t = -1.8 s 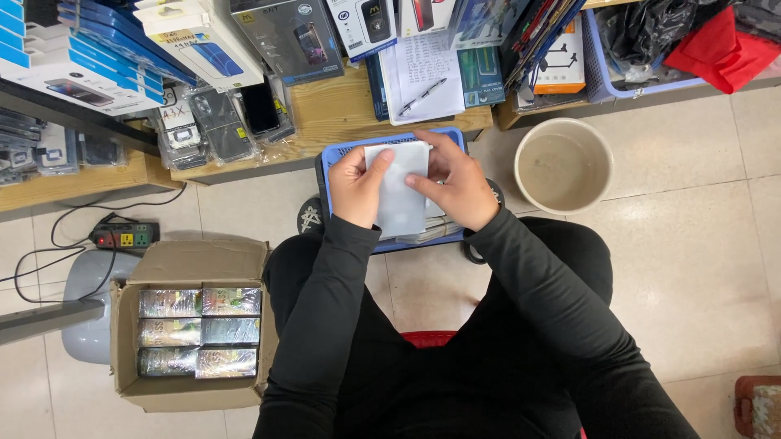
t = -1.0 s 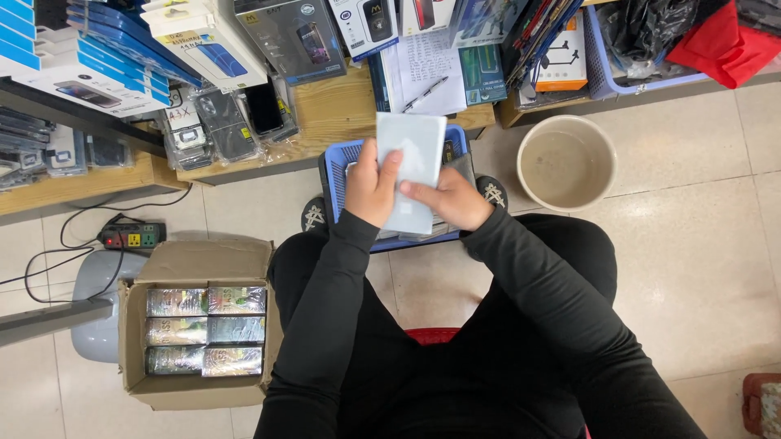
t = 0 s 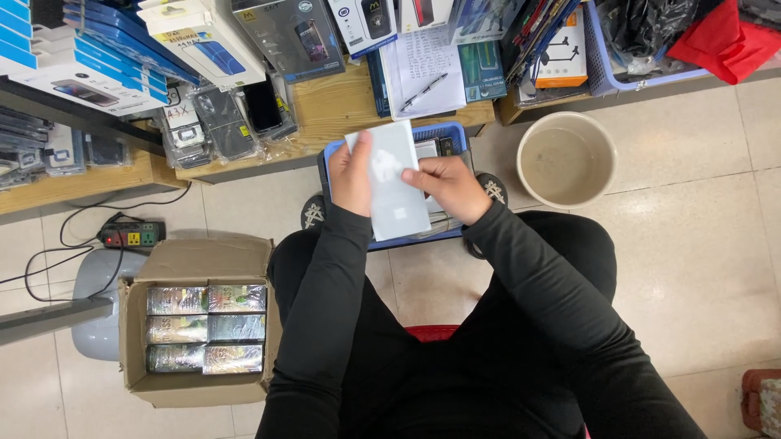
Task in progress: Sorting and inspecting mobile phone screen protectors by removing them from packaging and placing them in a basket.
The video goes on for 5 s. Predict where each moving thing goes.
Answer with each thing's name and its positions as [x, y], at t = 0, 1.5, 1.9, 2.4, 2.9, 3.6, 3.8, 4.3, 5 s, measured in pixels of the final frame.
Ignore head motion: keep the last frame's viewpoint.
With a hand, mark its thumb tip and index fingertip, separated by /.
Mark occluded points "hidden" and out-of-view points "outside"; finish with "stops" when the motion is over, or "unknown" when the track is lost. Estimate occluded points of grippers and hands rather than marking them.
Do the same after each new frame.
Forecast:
screen protector in white sleeve: [390, 179] [368, 176] [369, 176] [366, 188] stops
white translucent sleeve: hidden [433, 155] [433, 155] [433, 170] [433, 173] [443, 102] [408, 98] [380, 115] [327, 169]
left hand: [368, 133]/[378, 144] [383, 198]/[360, 183] [388, 197]/[361, 181] [411, 185]/[406, 195] [399, 186]/[397, 187] [342, 140]/[338, 139] [310, 127]/[328, 165] [327, 131]/[326, 106] [334, 145]/[418, 142]
right hand: [407, 171]/[410, 187] [459, 122]/[461, 123] [520, 86]/[490, 80] [550, 78]/[539, 117] [489, 102]/[488, 130] [416, 154]/[411, 175] [417, 148]/[408, 169] [411, 160]/[404, 177] [387, 210]/[395, 237]

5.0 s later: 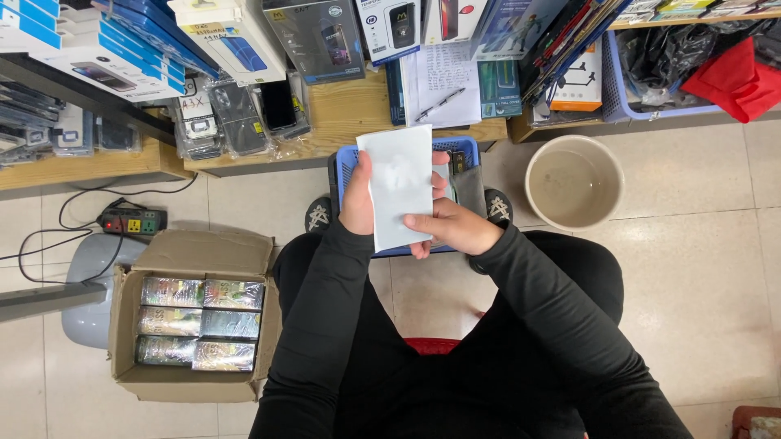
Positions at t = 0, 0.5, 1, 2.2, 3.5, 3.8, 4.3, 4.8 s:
white translucent sleeve: [399, 187] [407, 180] [413, 183] [473, 219] [493, 241] [481, 239] [403, 157] [343, 153]
black screen protector with gorilla print: hidden [385, 110] [368, 94] [457, 153] [428, 216] [414, 207] [420, 208] [385, 191]
left hand: [358, 151]/[440, 154] [354, 144]/[431, 152] [339, 132]/[420, 137] [416, 180]/[481, 192] [392, 165]/[458, 182] [374, 159]/[443, 168] [385, 165]/[437, 160] [342, 141]/[410, 142]
right hand: [403, 220]/[409, 248] [410, 231]/[405, 227] [413, 200]/[420, 197] [514, 145]/[469, 119] [485, 135]/[477, 136] [477, 159]/[482, 182] [443, 209]/[436, 145] [404, 270]/[378, 217]

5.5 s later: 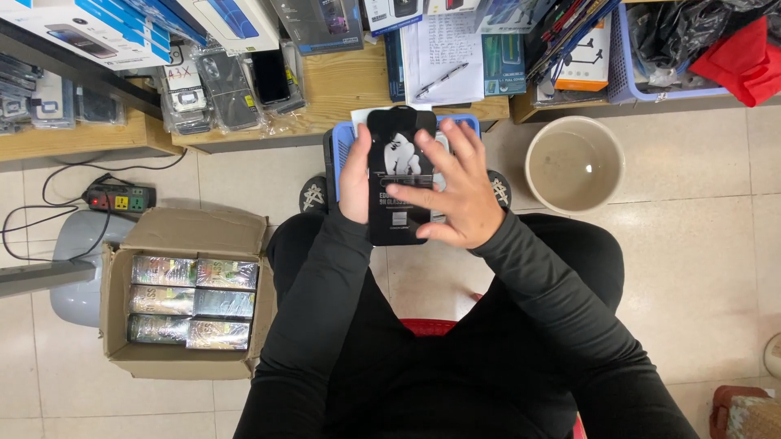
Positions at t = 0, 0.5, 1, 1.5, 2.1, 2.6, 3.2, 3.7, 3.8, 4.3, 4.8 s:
white translucent sleeve: [359, 118] [372, 121] [349, 112] [401, 137] [361, 115] [414, 142] [381, 131] [344, 118] [329, 113] [274, 104] [366, 203]
black screen protector with gorilla print: [400, 176] [409, 180] [393, 169] [425, 194] [400, 171] [432, 193] [420, 185] [393, 160] [384, 155] [335, 131] [346, 137]
left hand: [359, 123]/[430, 120] [373, 133]/[429, 134] [344, 116]/[412, 115] [404, 144]/[456, 150] [358, 108]/[428, 114] [414, 167]/[417, 143] [388, 139]/[447, 143] [356, 117]/[394, 103] [338, 111]/[386, 97] [280, 105]/[322, 79] [283, 114]/[309, 75]
right hand: [418, 242]/[387, 193] [444, 215]/[423, 145] [398, 246]/[368, 201] [462, 184]/[452, 118] [393, 247]/[363, 206] [441, 203]/[425, 140] [461, 175]/[454, 107] [439, 184]/[419, 128] [439, 183]/[409, 134] [449, 201]/[396, 179] [416, 236]/[389, 182]

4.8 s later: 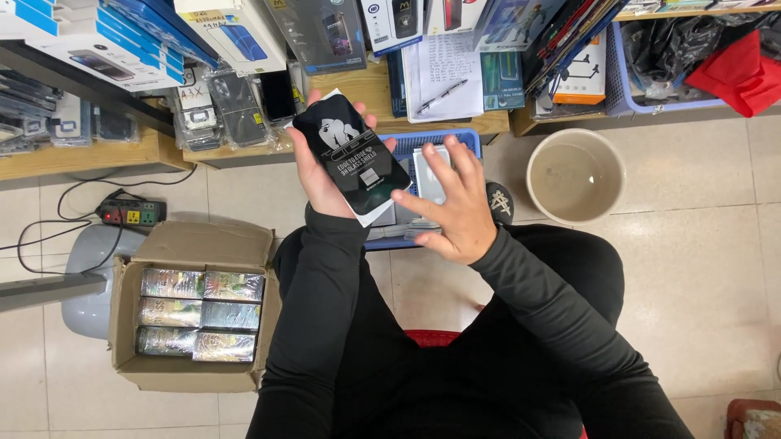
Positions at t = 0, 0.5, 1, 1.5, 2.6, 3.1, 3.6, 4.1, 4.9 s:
white translucent sleeve: [370, 216] [375, 217] [367, 193] [420, 208] [407, 173] [421, 175] [418, 181] stops
black screen protector with gorilla print: [350, 154] [356, 156] [384, 165] [438, 202] [488, 186] [478, 189] [471, 187] [469, 185] [465, 184]
left hand: [290, 133]/[316, 96] [297, 129]/[326, 96] [345, 134]/[359, 97] [438, 188]/[442, 129] [424, 164]/[393, 113] [435, 171]/[415, 119] [428, 160]/[415, 122] [422, 157]/[414, 129] [430, 155]/[426, 130]
right hand: [418, 247]/[391, 196] [421, 254]/[398, 199] [420, 280]/[384, 231] [458, 231]/[426, 175] [532, 135]/[481, 104] [526, 147]/[469, 118] [519, 134]/[468, 111] [520, 139]/[462, 115] [516, 131]/[458, 115]

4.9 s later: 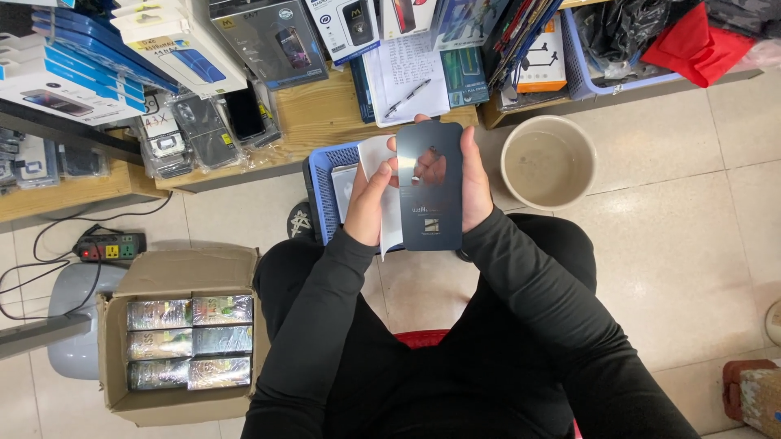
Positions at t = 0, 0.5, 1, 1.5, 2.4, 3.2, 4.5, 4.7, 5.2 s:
white translucent sleeve: [384, 189] [387, 191] [385, 188] [405, 175] [386, 251] [376, 247] [360, 249] [388, 257] [355, 245]
black screen protector with gorilla print: [430, 184] [435, 188] [435, 189] [418, 168] [380, 183] [358, 177] [366, 175] [395, 187] [361, 167]
left hand: [393, 159]/[389, 134] [390, 161]/[387, 134] [388, 166]/[381, 135] [430, 192]/[404, 135] [341, 170]/[414, 154] [305, 152]/[393, 148] [325, 140]/[376, 132] [363, 158]/[414, 160] [321, 143]/[383, 142]
right hand: [472, 127]/[415, 117] [478, 136]/[419, 120] [480, 141]/[420, 122] [431, 158]/[434, 111] [496, 112]/[469, 127] [435, 147]/[434, 167] [376, 248]/[345, 206] [411, 200]/[387, 145] [371, 279]/[335, 234]

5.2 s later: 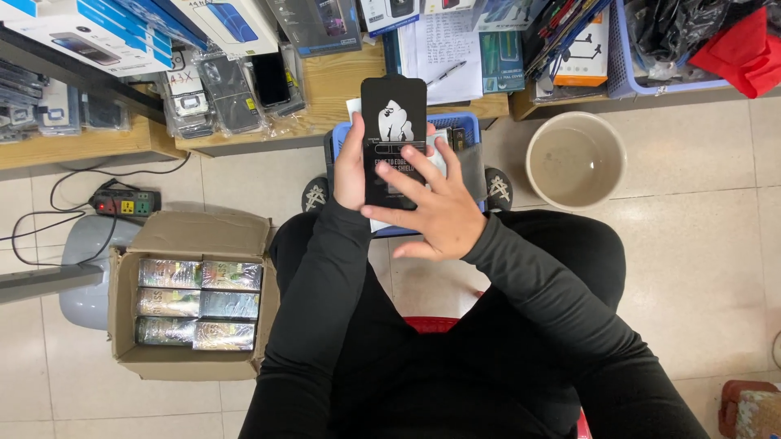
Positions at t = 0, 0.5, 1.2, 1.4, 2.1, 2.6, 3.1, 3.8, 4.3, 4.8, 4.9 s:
white translucent sleeve: [379, 223] [413, 241] [436, 218] [416, 145] [434, 143] [435, 148] [436, 160] [427, 172] [387, 165] [441, 162] [450, 169]
black screen protector with gorilla print: [394, 143] [434, 178] [431, 172] [439, 169] [533, 108] [519, 110] [460, 113] hidden hidden hidden hidden
left hand: [356, 113]/[420, 118] [417, 142]/[452, 161] [407, 142]/[452, 159] [419, 147]/[449, 136] [430, 148]/[433, 148] [419, 153]/[434, 133] [440, 155]/[439, 150] [435, 138]/[427, 142] [316, 92]/[344, 98] [426, 144]/[422, 151] [441, 153]/[434, 162]
right hand: [394, 259]/[362, 209] [448, 190]/[422, 131] [464, 158]/[468, 86] [460, 148]/[466, 91] [611, 84]/[575, 57] [584, 88]/[565, 63] [467, 128]/[477, 87] [444, 153]/[459, 98] [394, 220]/[396, 235] [435, 147]/[433, 169] [466, 126]/[460, 147]

